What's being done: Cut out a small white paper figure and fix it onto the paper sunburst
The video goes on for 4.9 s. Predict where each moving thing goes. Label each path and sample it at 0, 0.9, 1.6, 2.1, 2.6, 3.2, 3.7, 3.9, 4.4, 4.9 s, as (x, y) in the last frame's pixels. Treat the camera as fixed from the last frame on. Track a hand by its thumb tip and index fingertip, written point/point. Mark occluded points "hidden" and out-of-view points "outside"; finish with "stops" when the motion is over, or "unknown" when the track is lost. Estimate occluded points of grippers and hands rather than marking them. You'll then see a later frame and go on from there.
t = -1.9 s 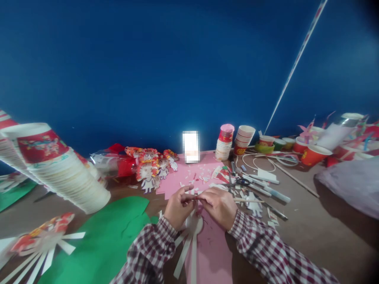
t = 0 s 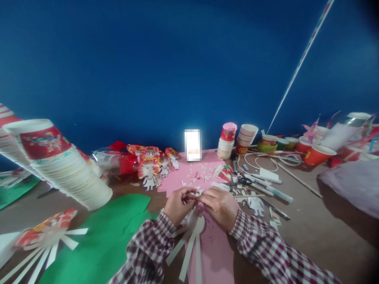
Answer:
white paper sunburst cut from a cup: (197, 224) (196, 225) (195, 225) (197, 224) (197, 223) (196, 218) (196, 216) (196, 219) stops
left hand: (196, 200)/(197, 191) (196, 201)/(200, 199) (196, 203)/(196, 196) (199, 201)/(196, 193) (198, 200)/(195, 193) (197, 204)/(194, 193) (197, 202)/(198, 193) (197, 200)/(199, 193) (197, 203)/(197, 194) (195, 206)/(195, 194)

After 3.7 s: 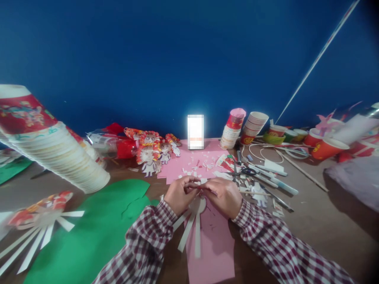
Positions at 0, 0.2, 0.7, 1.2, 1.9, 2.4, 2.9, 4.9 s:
left hand: (199, 190)/(201, 181) (200, 188)/(201, 182) (199, 191)/(199, 182) (196, 194)/(197, 182) (195, 195)/(198, 179) (197, 191)/(201, 180) (197, 192)/(200, 180) (194, 196)/(196, 180)
right hand: (204, 189)/(202, 190) (202, 190)/(201, 190) (202, 193)/(200, 191) (202, 192)/(201, 192) (202, 192)/(200, 194) (202, 193)/(201, 195) (201, 193)/(201, 192) (200, 193)/(196, 195)

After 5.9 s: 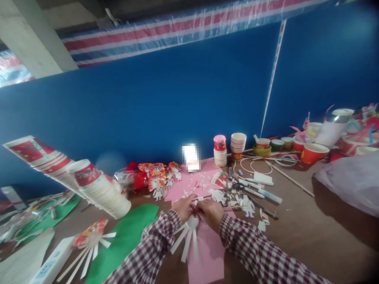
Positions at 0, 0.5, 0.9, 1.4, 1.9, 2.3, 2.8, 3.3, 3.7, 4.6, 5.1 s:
thin wooden stick: (217, 208) (218, 208) (219, 208) (215, 209) (220, 207) (220, 206) (222, 201) (218, 199) hidden hidden hidden
left hand: (191, 212)/(199, 196) (196, 214)/(201, 198) (196, 215)/(200, 201) (196, 217)/(201, 199) (182, 201)/(177, 203) (188, 204)/(184, 205) (191, 193)/(189, 192) (186, 194)/(184, 195) (189, 196)/(186, 195) (185, 199)/(186, 192) (189, 198)/(189, 194)
right hand: (199, 210)/(198, 210) (199, 210)/(198, 210) (199, 211)/(197, 209) (201, 212)/(197, 209) (201, 205)/(203, 206) (202, 204)/(205, 206) (204, 197)/(204, 195) (205, 194)/(203, 193) (196, 189)/(196, 186) (187, 196)/(188, 194) (188, 195)/(188, 194)

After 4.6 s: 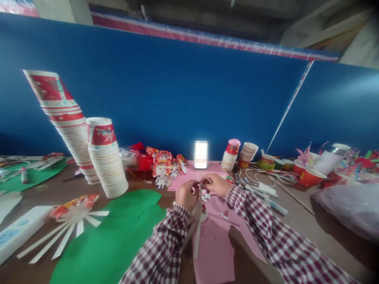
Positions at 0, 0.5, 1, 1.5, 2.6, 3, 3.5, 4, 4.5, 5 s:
left hand: (196, 190)/(199, 182) (201, 190)/(200, 186) (202, 190)/(201, 190) (204, 192)/(202, 192) (204, 191)/(205, 192) (205, 191)/(205, 193) (206, 192)/(206, 195) stops
right hand: (200, 186)/(201, 185) (202, 186)/(201, 185) (213, 180)/(207, 177) (212, 188)/(210, 188) (213, 191)/(208, 190) (210, 191)/(208, 188) (211, 192)/(206, 190) stops

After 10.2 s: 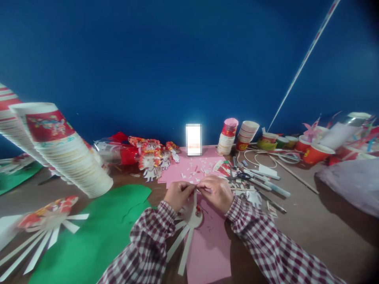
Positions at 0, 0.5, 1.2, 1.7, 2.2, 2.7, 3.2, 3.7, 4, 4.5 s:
white paper sunburst cut from a cup: (194, 217) (195, 217) (195, 217) (195, 216) (195, 216) (195, 215) (194, 211) stops
left hand: (196, 185)/(195, 194) (196, 186)/(196, 194) (197, 189)/(197, 183) (197, 187)/(193, 180) (197, 185)/(193, 180) (199, 187)/(192, 180) (198, 187)/(191, 180) (196, 192)/(196, 182) (196, 191)/(198, 185) (196, 188)/(197, 196)

